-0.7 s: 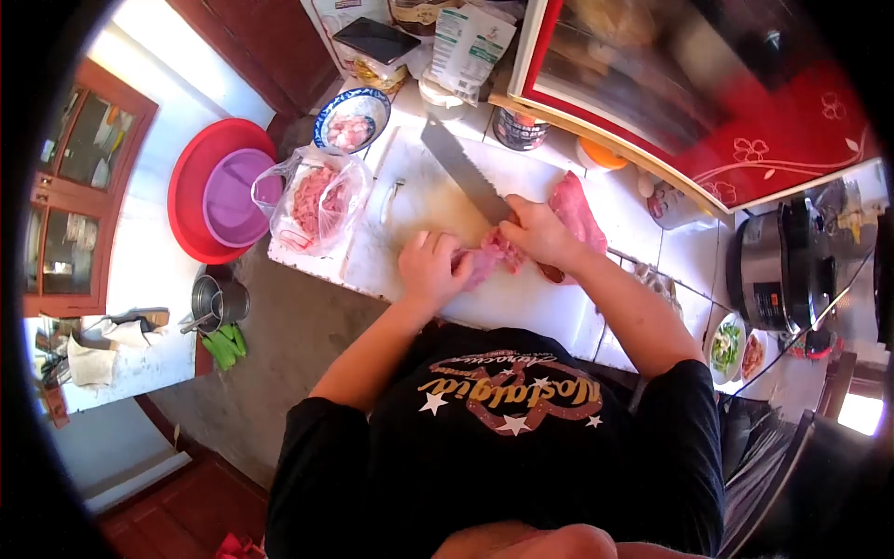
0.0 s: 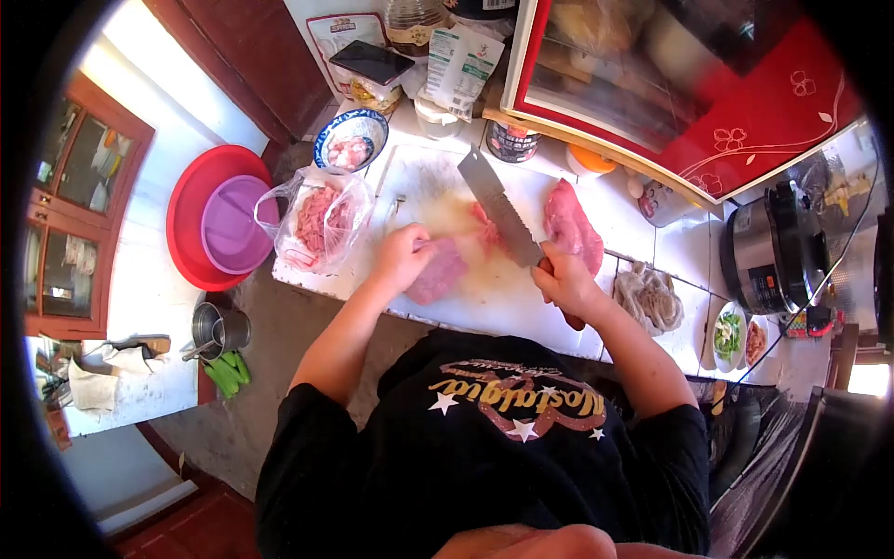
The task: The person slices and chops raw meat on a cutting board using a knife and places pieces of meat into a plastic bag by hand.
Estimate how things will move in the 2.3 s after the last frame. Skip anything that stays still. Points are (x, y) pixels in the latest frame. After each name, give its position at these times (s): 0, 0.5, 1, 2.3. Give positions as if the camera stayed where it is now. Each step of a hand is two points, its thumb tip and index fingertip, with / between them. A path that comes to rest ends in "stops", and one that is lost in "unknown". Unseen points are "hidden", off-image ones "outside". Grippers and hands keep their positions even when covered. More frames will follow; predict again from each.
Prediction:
steel cleaver: (506, 217) (520, 241) (526, 264) (570, 262)
pile of sliced raw meat: (487, 228) (484, 235) (478, 222) (511, 236)
left hand: (437, 254)/(428, 247) (463, 240)/(459, 235) (461, 219)/(459, 219) (497, 215)/(497, 208)
right hand: (535, 272)/(540, 270) (554, 307)/(561, 305) (554, 323)/(562, 322) (581, 327)/(586, 330)

